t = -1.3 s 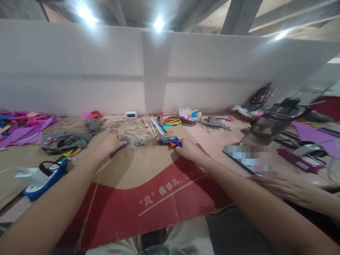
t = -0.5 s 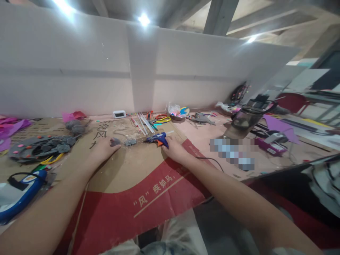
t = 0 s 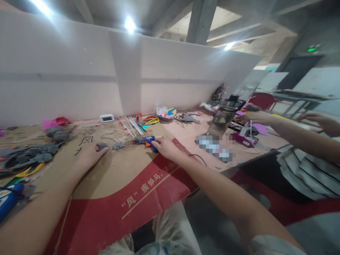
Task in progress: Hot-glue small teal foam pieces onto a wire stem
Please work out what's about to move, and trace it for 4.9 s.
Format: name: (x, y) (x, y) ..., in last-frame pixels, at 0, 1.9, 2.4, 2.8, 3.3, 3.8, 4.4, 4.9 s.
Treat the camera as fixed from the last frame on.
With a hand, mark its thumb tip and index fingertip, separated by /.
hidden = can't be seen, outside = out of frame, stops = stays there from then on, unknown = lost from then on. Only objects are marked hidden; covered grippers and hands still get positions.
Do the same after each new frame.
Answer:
metal bowl with plastic bags and felt shapes: (165, 114) (165, 114) (165, 112) (165, 110) (137, 126) (113, 134) (121, 139) (122, 140)
right hand: (152, 142)/(154, 145) (193, 137)/(197, 132) unknown

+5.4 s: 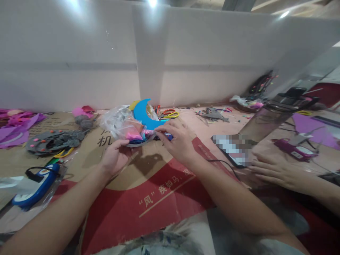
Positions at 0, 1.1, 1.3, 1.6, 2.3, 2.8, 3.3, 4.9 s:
metal bowl with plastic bags and felt shapes: (135, 127) (128, 124) (131, 125) (135, 128) (143, 134) (143, 135) (140, 133) (140, 132)
small blue felt cutout: hidden hidden hidden hidden hidden hidden (155, 138) (159, 158)
left hand: (130, 140)/(134, 134) (125, 137)/(125, 130) (130, 140)/(131, 131) (138, 145)/(138, 133) (145, 152)/(143, 144) (144, 151)/(144, 139) (140, 148)/(138, 132) (138, 146)/(137, 132)
right hand: (157, 131)/(155, 132) (176, 120)/(173, 119) (178, 119)/(174, 118) (156, 137)/(153, 136) (150, 148)/(149, 150) (151, 141)/(149, 143) (158, 135)/(159, 139) (162, 132)/(160, 134)

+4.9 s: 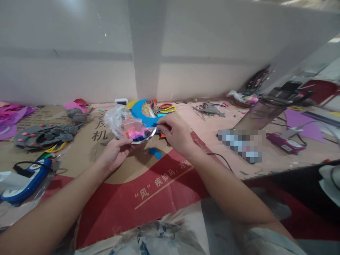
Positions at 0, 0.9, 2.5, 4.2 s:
metal bowl with plastic bags and felt shapes: (135, 125) (124, 117) (191, 104) (190, 109)
left hand: (134, 140)/(133, 126) (122, 133)/(123, 128) (146, 145)/(145, 142) (131, 139)/(130, 134)
right hand: (158, 125)/(156, 128) (176, 110)/(177, 111) (192, 107)/(191, 108) (233, 136)/(237, 129)

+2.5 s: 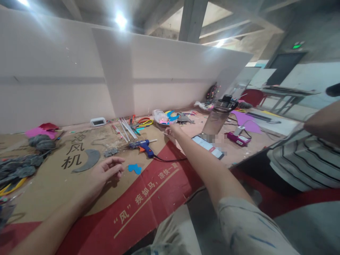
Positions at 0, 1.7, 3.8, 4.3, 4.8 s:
small teal foam flower: hidden hidden (143, 125) (121, 146) (130, 144)
left hand: (124, 164)/(124, 161) (109, 161)/(107, 155) (76, 151)/(75, 149) (83, 167)/(75, 168) (115, 155)/(111, 152)
right hand: (167, 121)/(166, 121) (200, 142)/(203, 135) (142, 129)/(142, 129) (122, 149)/(123, 149) (130, 147)/(132, 148)

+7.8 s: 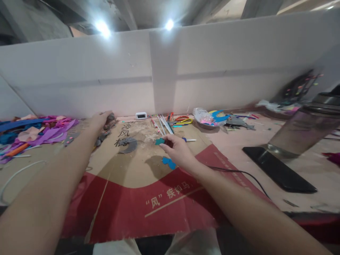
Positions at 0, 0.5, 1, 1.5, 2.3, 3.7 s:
small teal foam flower: (159, 142) (141, 174) stops
gray yarn ball: (109, 119) (121, 137) (128, 145) (119, 146) (112, 142) hidden
left hand: (113, 111)/(113, 116) (119, 128)/(127, 129) (126, 147)/(129, 138) (119, 139)/(118, 143) (100, 134)/(111, 140) unknown
right hand: (160, 144)/(160, 144) (147, 177)/(142, 176) (135, 149)/(136, 150) (141, 151)/(144, 154) (146, 229)/(155, 236) outside

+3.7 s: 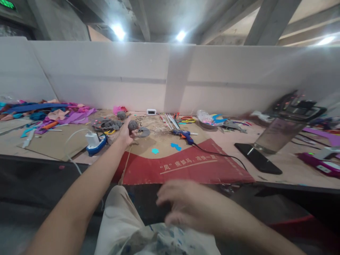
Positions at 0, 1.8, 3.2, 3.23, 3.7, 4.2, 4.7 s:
small teal foam flower: (155, 151) hidden (158, 153) (158, 153) (158, 155) (158, 151) (157, 122)
thin gray wire stem: hidden (142, 141) (164, 156) (165, 156) (163, 154) (164, 152) (163, 136)
right hand: (165, 219)/(159, 210) (149, 141)/(149, 144) (169, 158)/(167, 160) (170, 156)/(167, 158) (167, 155)/(164, 157) (170, 152)/(166, 153) (170, 135)/(169, 136)

